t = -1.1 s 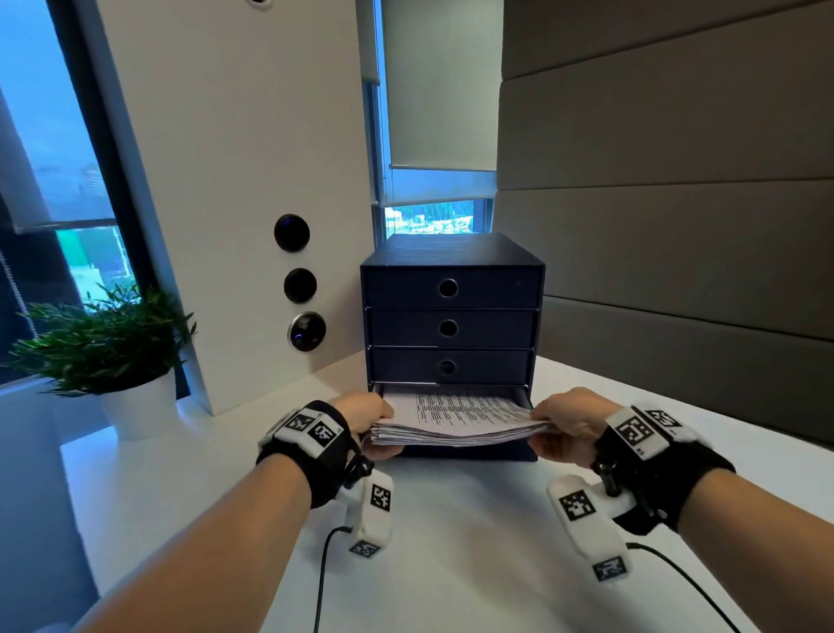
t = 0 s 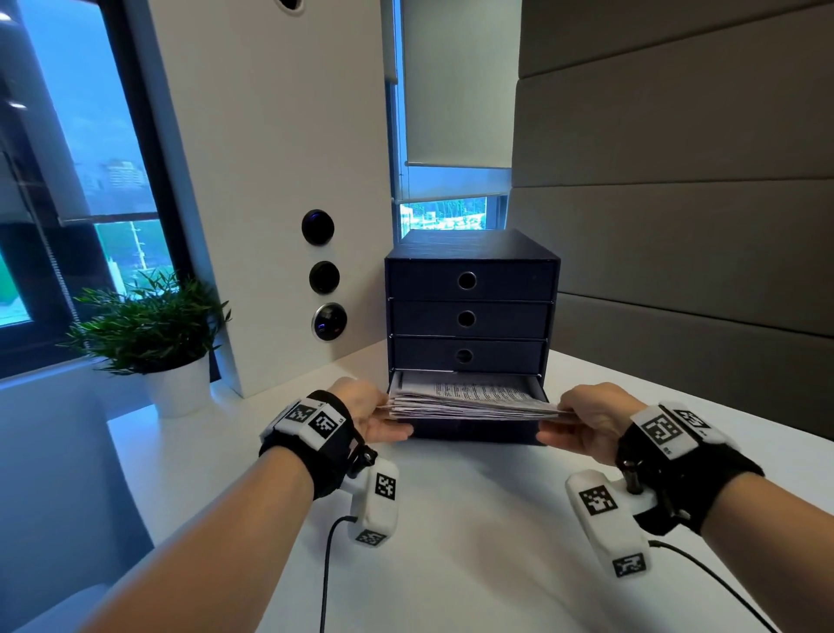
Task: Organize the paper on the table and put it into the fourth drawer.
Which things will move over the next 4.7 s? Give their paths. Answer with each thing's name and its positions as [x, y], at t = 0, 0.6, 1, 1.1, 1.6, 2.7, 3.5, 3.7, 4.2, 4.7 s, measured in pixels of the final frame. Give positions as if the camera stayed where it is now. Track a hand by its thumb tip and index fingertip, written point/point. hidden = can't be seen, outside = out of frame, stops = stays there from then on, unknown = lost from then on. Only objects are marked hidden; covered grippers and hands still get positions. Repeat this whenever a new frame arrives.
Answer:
stack of printed white papers: [474, 402] [471, 463] [419, 498] [427, 475] [488, 485] [478, 464] [483, 444] [458, 385] [496, 457] [488, 457]
left hand: [376, 405]/[389, 410] [385, 478]/[379, 468] [277, 448]/[290, 454] [291, 416]/[304, 423] [387, 428]/[386, 364] [433, 402]/[445, 339] [394, 374]/[405, 380] [361, 366]/[361, 350] [409, 451]/[405, 455] [404, 447]/[392, 455]
right hand: [566, 418]/[558, 414] [571, 528]/[572, 501] [505, 437]/[557, 356] [541, 405]/[568, 353] [638, 518]/[600, 442] [591, 472]/[578, 417] [619, 389]/[645, 331] [630, 456]/[632, 399] [564, 465]/[563, 470] [568, 442]/[577, 464]

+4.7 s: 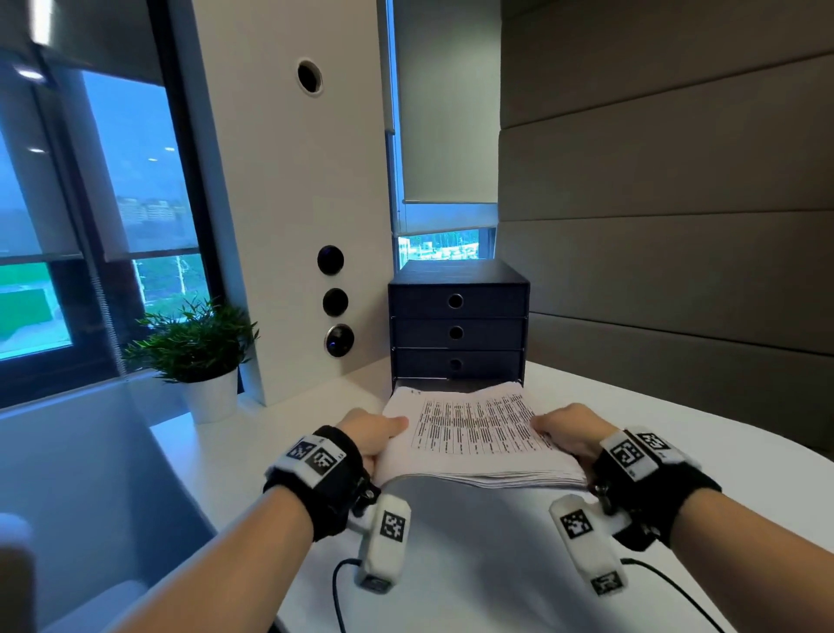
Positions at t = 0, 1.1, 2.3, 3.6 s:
stack of printed white papers: [472, 435] [458, 393] [457, 386] hidden
left hand: [406, 428]/[397, 436] [427, 401]/[423, 395] [420, 392]/[407, 382] [414, 389]/[400, 377]
right hand: [533, 422]/[540, 438] [491, 389]/[502, 403] [496, 404]/[516, 383] [505, 398]/[523, 391]

